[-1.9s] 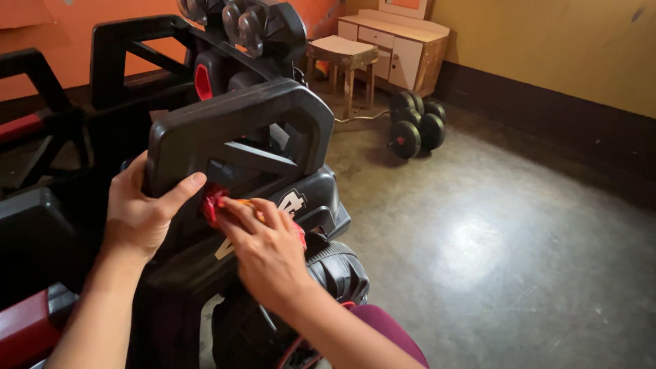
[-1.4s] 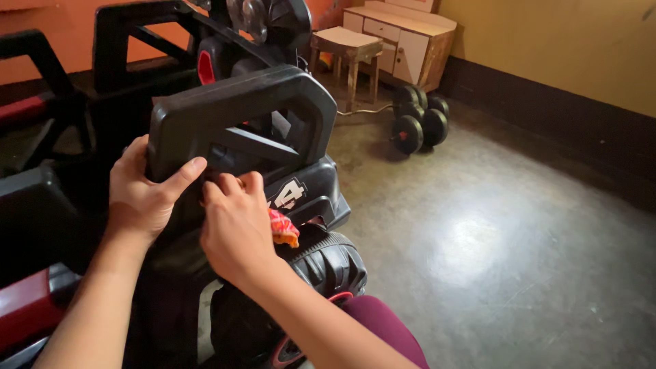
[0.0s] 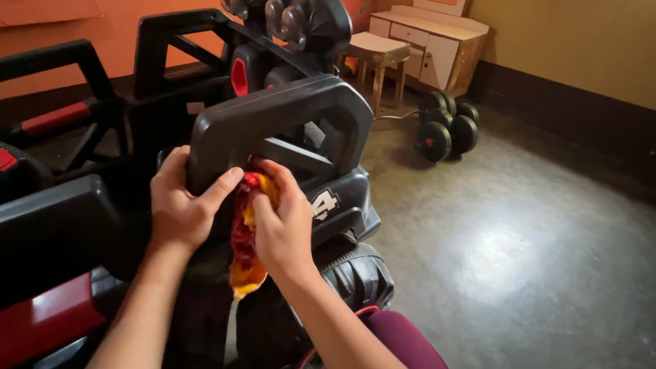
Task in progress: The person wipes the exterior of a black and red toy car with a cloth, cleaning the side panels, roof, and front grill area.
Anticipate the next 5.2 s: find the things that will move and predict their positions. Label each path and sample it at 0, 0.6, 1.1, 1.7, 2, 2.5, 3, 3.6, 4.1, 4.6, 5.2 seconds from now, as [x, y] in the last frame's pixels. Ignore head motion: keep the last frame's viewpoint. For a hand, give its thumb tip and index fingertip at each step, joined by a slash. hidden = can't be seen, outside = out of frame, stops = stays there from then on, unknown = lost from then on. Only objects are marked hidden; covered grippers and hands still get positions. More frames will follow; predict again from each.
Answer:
red and orange patterned cloth: [247, 232] [249, 194] [241, 240] [242, 236] [254, 281] [274, 239] [249, 209] [234, 209] [240, 228] [260, 211] [270, 208]
left hand: [235, 172]/[218, 163] [237, 174]/[221, 165] [235, 173]/[219, 169] [233, 172]/[218, 163] [235, 173]/[218, 166] [236, 171]/[217, 167] [235, 171]/[220, 166] [225, 168]/[216, 160] stops
right hand: [256, 198]/[258, 168] [260, 169]/[250, 172] [256, 210]/[252, 193] [248, 195]/[248, 186] [240, 204]/[248, 200] [296, 221]/[282, 204] [282, 170]/[268, 163] [257, 175]/[253, 165] [254, 232]/[247, 189] [263, 182]/[271, 148] [292, 186]/[337, 147]

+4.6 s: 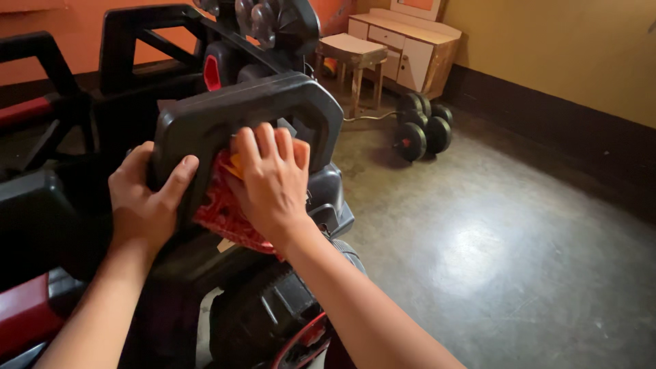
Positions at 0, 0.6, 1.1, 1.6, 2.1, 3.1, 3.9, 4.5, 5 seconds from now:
red and orange patterned cloth: [228, 205] [239, 203] [270, 187] [299, 198] [292, 210] [355, 200] [221, 164] [232, 107] [284, 136]
left hand: [192, 159]/[183, 160] [195, 160]/[183, 168] [196, 160]/[182, 165] [197, 157]/[185, 164] [197, 161]/[186, 165] [216, 192]/[158, 172] [134, 187]/[150, 180] [172, 191]/[121, 151] [220, 95]/[185, 83]
right hand: [231, 177]/[237, 143] [262, 182]/[305, 143] [239, 206]/[259, 178] [216, 200]/[225, 190] [211, 200]/[222, 199] [340, 201]/[348, 190] [173, 98]/[200, 98] [143, 146]/[139, 114] [258, 102]/[270, 65]

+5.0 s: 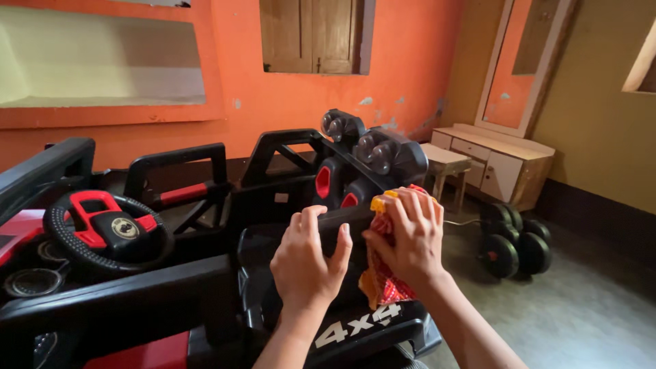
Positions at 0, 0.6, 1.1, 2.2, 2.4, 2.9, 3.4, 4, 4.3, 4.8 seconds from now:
red and orange patterned cloth: [387, 256] [399, 249] [424, 256] [383, 259] [392, 279] [437, 299] [383, 239] [388, 235] [398, 226] [401, 229]
left hand: [345, 221]/[321, 209] [367, 215]/[339, 229] [359, 202]/[336, 213] [364, 203]/[343, 219] [363, 205]/[343, 219] [355, 203]/[339, 216] [345, 212]/[335, 211] [347, 211]/[339, 218] [351, 210]/[341, 223] [375, 241]/[338, 222]
right hand: [370, 225]/[384, 199] [390, 194]/[397, 203] [435, 224]/[427, 218] [382, 274]/[390, 247] [393, 285]/[400, 266] [443, 259]/[443, 253] [379, 212]/[387, 203] [382, 199]/[382, 201] [405, 209]/[412, 200] [420, 197]/[414, 195]

